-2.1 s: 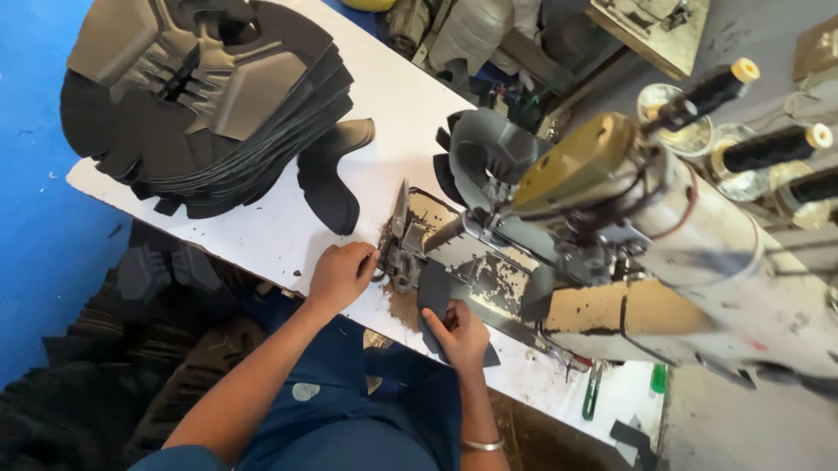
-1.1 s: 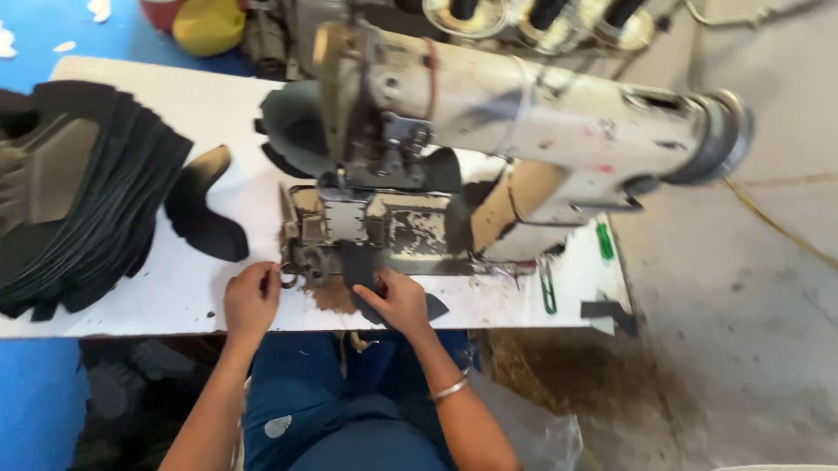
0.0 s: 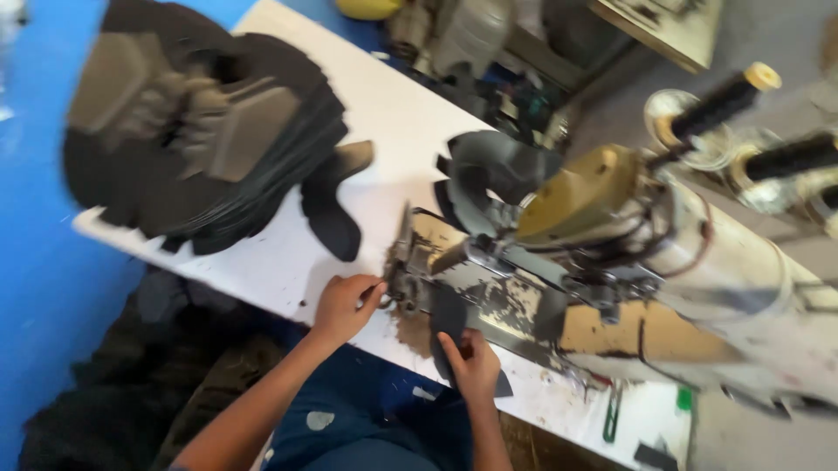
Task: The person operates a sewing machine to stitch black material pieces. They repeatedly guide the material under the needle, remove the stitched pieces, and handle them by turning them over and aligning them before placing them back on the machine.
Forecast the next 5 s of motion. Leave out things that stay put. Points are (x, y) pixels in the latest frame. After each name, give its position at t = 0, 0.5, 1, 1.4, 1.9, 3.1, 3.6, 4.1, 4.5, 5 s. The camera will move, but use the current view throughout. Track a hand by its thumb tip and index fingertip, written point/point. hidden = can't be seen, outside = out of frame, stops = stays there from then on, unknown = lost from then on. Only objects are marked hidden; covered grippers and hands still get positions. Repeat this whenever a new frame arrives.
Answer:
curved black toe cap piece: (448, 334) (453, 386) (487, 387) (556, 403) (387, 395) (361, 392) (356, 395) (358, 399) (359, 403) (359, 406)
black embossed shoe upper: (183, 115) (207, 123) (241, 152) (403, 312) (415, 321) (403, 325) (405, 331) (408, 337) stops
left hand: (381, 288)/(378, 288) (172, 144)/(62, 106) (196, 176)/(173, 131) (340, 329)/(339, 313) (357, 356)/(362, 358) (357, 361)/(364, 352) (354, 360)/(362, 356) (353, 360)/(364, 359) (353, 362)/(365, 360) (358, 366)/(370, 348)
right hand: (443, 339)/(460, 337) (454, 399)/(465, 389) (485, 396)/(489, 391) (555, 409)/(561, 404) (393, 403)/(405, 359) (363, 388)/(377, 347) (365, 414)/(377, 370) (386, 430)/(389, 406) (388, 432)/(392, 413) (390, 442)/(392, 419)

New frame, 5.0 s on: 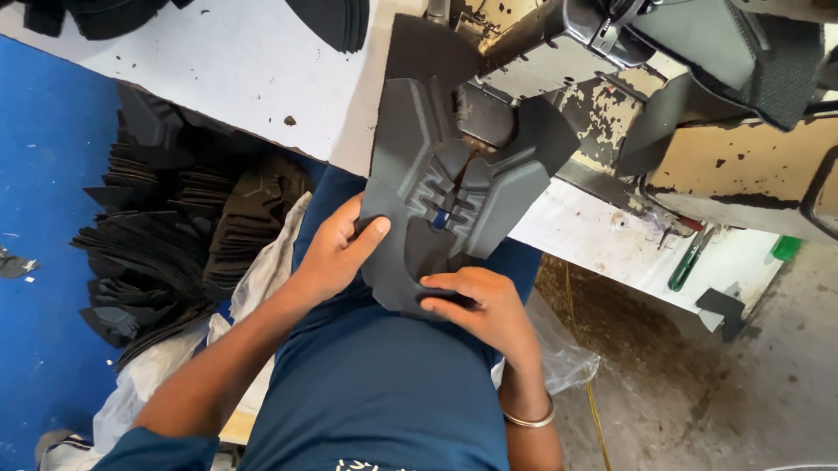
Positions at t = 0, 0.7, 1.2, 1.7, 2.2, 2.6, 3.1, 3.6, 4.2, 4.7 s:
curved black toe cap piece: (388, 270) (398, 317) (403, 356) (402, 377) (399, 371) (401, 360) (408, 359) (407, 347) stops
black embossed shoe upper: (454, 190) (494, 207) (503, 258) (514, 285) (511, 282) (508, 278) (513, 274) (508, 263) (507, 269) (501, 267)
left hand: (382, 225)/(397, 200) (404, 291)/(426, 258) (411, 337)/(433, 311) (416, 362)/(438, 332) (415, 361)/(439, 328) (422, 344)/(444, 317) (425, 340)/(447, 310) (427, 328)/(450, 296) (427, 329)/(448, 300) (426, 330)/(445, 303)
right hand: (426, 308)/(428, 283) (469, 294)/(470, 250) (469, 338)/(476, 290) (473, 360)/(481, 316) (478, 360)/(486, 310) (492, 354)/(476, 320) (488, 349)/(482, 310) (479, 323)/(467, 311) (463, 332)/(471, 297) (469, 320)/(463, 313)

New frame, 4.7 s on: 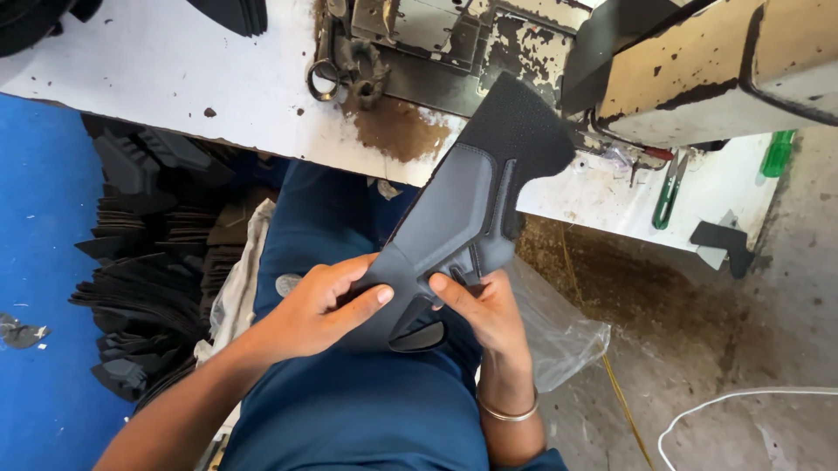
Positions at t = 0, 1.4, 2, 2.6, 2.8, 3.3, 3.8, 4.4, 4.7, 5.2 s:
curved black toe cap piece: (376, 322) (375, 324) (374, 325) (374, 326) (368, 316) (336, 310) (337, 311) (338, 316) (338, 317) (346, 317)
black embossed shoe upper: (458, 216) (456, 215) (455, 214) (455, 216) (440, 202) (390, 210) (392, 209) (393, 213) (396, 214) (411, 183)
left hand: (386, 296)/(407, 267) (383, 293)/(404, 263) (382, 295)/(401, 265) (383, 295)/(403, 267) (375, 281)/(394, 253) (315, 239)/(328, 228) (317, 239)/(330, 231) (321, 243)/(334, 231) (324, 242)/(339, 229) (347, 275)/(366, 254)
right hand: (437, 281)/(432, 276) (440, 279)/(433, 277) (461, 294)/(438, 271) (457, 286)/(436, 285) (467, 267)/(446, 256) (456, 271)/(448, 255) (450, 270)/(451, 255) (450, 269)/(453, 257) (451, 269)/(455, 258) (481, 259)/(488, 216)

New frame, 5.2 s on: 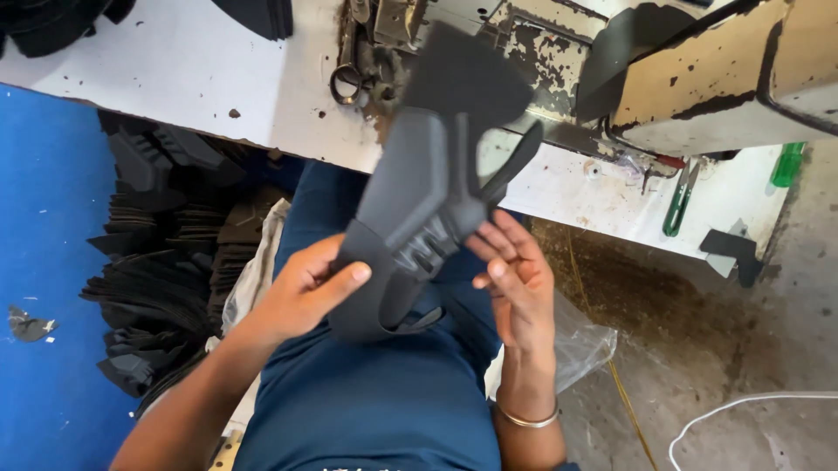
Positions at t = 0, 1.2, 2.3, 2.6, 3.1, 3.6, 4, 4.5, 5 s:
curved black toe cap piece: (359, 314) (428, 236) (332, 86) (327, 62) (355, 50) (417, 86) (432, 66) (452, 92) (471, 79)
black embossed shoe upper: (426, 183) (573, 172) outside outside outside outside outside outside outside
left hand: (360, 272)/(379, 252) (430, 259)/(458, 223) outside outside outside outside outside outside outside
right hand: (494, 260)/(500, 218) (470, 257)/(493, 224) (503, 61)/(490, 68) (505, 34)/(490, 39) outside outside outside outside (589, 59)/(617, 39)

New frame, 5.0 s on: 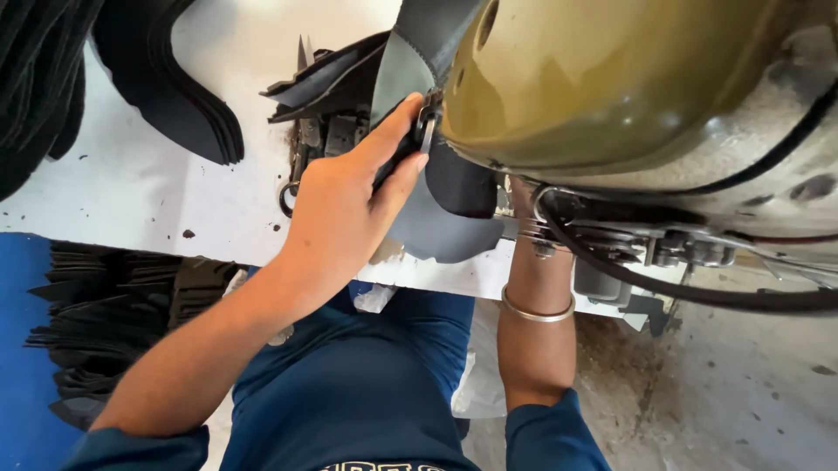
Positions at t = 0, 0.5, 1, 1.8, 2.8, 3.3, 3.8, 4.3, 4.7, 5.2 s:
black embossed shoe upper: (426, 85) (410, 91) stops
black shoe upper with stitched toe cap: (334, 81) (334, 81) outside outside outside outside outside (335, 467) (336, 459) (331, 455)
metal scissors with wrapped handle: (304, 144) (324, 212) (340, 184) (357, 205) (334, 170) stops
left hand: (422, 165)/(413, 94) (233, 106)/(339, 144) outside (70, 264)/(101, 245) outside/(268, 454) (322, 458)/(305, 442) (325, 442)/(306, 432) (325, 435)/(327, 405) (331, 438)/(325, 385) (321, 410)/(316, 380)
right hand: (526, 179)/(550, 163) (322, 250)/(334, 236) (333, 228)/(346, 238) (346, 233)/(368, 215) (379, 432)/(391, 392) (355, 414)/(373, 399) (358, 417)/(366, 396) (355, 400)/(361, 371) (367, 388)/(368, 359) (360, 375)/(371, 349)

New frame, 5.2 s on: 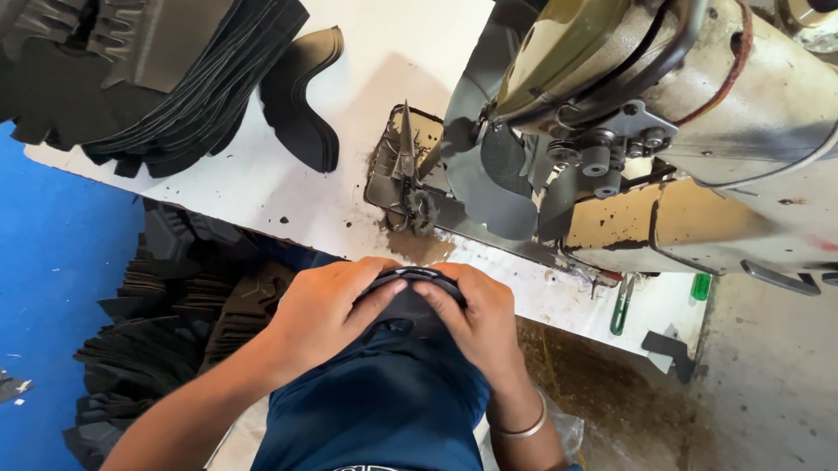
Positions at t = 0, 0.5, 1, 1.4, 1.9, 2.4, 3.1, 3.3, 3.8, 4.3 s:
black shoe upper with stitched toe cap: (411, 301) (326, 237) (369, 308) (393, 321) (400, 325) (394, 315) (393, 286) (393, 286) (397, 268) (400, 268)
left hand: (398, 290)/(398, 268) (389, 336)/(343, 260) (355, 252)/(347, 266) (390, 274)/(382, 276) (407, 296)/(419, 282) (407, 276)/(408, 279) (370, 241)/(386, 241) (368, 237)/(377, 239) (352, 226)/(359, 230) (357, 222)/(359, 223)
right hand: (421, 288)/(431, 271) (356, 312)/(374, 266) (422, 268)/(416, 242) (443, 282)/(426, 270) (441, 277)/(429, 268) (431, 259)/(417, 261) (440, 237)/(430, 247) (439, 241)/(430, 249) (444, 238)/(439, 246) (447, 238)/(448, 250)

